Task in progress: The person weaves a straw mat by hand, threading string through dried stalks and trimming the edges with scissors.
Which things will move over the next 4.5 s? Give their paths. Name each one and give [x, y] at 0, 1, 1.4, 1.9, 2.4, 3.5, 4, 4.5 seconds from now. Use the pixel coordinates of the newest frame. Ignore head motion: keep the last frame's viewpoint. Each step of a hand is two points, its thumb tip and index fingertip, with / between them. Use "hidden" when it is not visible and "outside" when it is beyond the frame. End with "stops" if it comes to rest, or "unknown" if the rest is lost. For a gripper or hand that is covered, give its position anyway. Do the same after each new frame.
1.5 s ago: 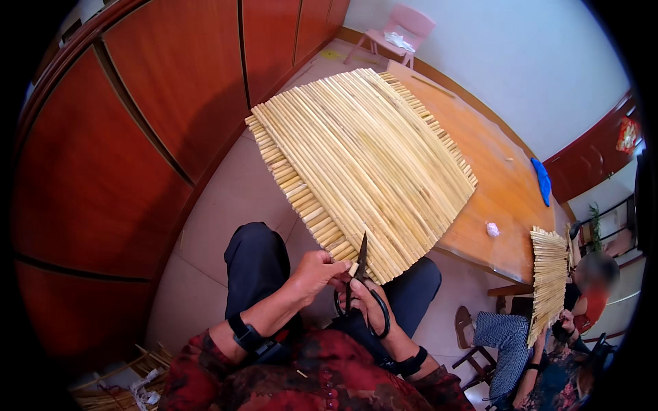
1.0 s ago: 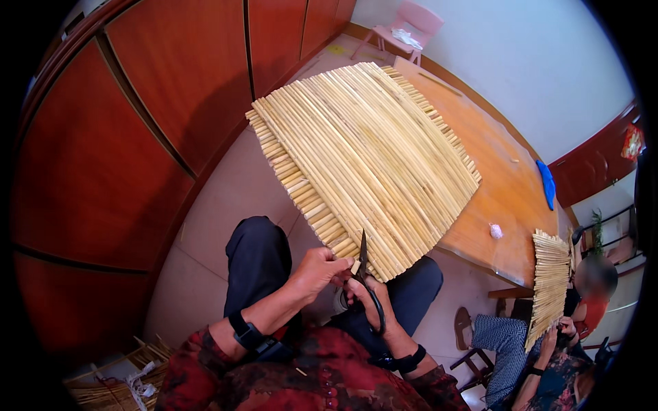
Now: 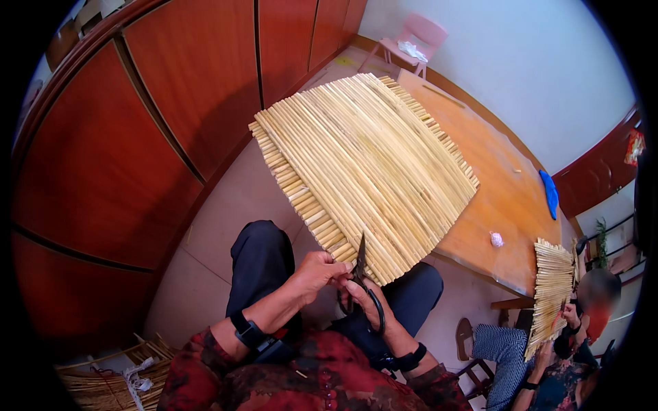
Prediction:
black-handled scissors: [360, 279] [357, 276] [357, 276] [358, 278] [365, 301] [355, 278] [354, 274] [355, 270]
right hand: [350, 283]/[343, 281] [351, 282]/[347, 280] [346, 288]/[342, 271] [358, 283]/[345, 283] [364, 320]/[356, 307] [348, 288]/[344, 282] [341, 282]/[336, 273] [347, 278]/[346, 266]

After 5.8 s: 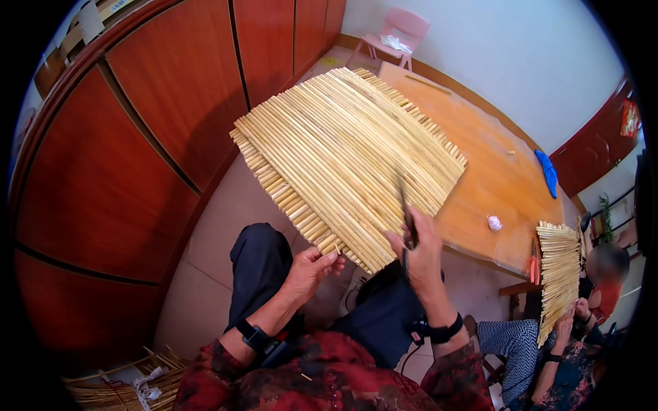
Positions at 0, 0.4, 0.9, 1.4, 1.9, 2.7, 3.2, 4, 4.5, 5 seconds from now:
black-handled scissors: [407, 221] [374, 211] [397, 243] [360, 303] [354, 270] [350, 262] [353, 264] [349, 261] [354, 267] [355, 286]
right hand: [388, 234]/[409, 208] [364, 229]/[381, 207] [378, 264]/[387, 241] [348, 317]/[353, 309] [343, 281]/[345, 275] [341, 273]/[340, 263] [345, 276]/[343, 266] [340, 270]/[335, 266] [348, 278]/[345, 276] [351, 295]/[342, 290]

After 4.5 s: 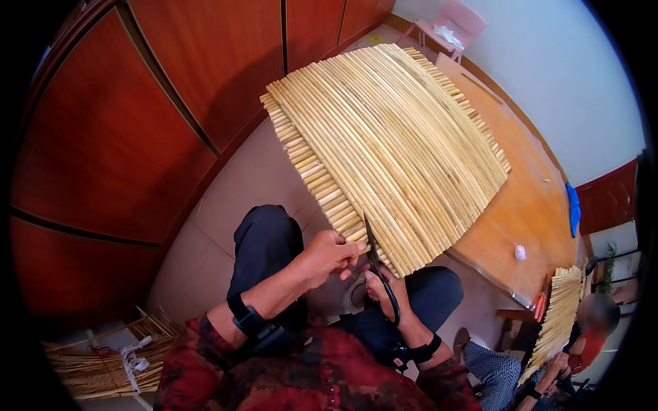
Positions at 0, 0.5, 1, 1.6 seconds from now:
woven straw mat: [386, 152] [390, 149] [389, 122] [370, 139]
black-handled scissors: [374, 264] [373, 286] [454, 207] [432, 163]
left hand: [365, 245]/[359, 256] [358, 249]/[354, 254] [349, 196]/[356, 197] [348, 212]/[349, 218]
right hand: [366, 275]/[362, 271] [367, 295]/[357, 287] [438, 215]/[457, 194] [420, 155]/[420, 160]

